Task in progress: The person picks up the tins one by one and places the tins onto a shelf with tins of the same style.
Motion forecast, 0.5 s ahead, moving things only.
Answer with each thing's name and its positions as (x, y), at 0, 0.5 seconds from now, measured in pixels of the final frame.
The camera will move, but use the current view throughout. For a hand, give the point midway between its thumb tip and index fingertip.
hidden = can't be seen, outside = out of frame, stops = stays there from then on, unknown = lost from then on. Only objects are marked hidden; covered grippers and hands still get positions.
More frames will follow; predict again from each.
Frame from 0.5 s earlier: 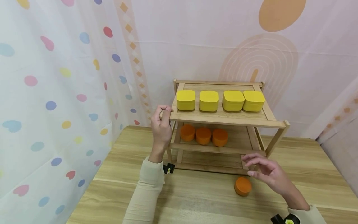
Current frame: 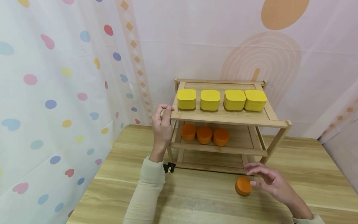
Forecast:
right hand: (241, 178) (238, 186)

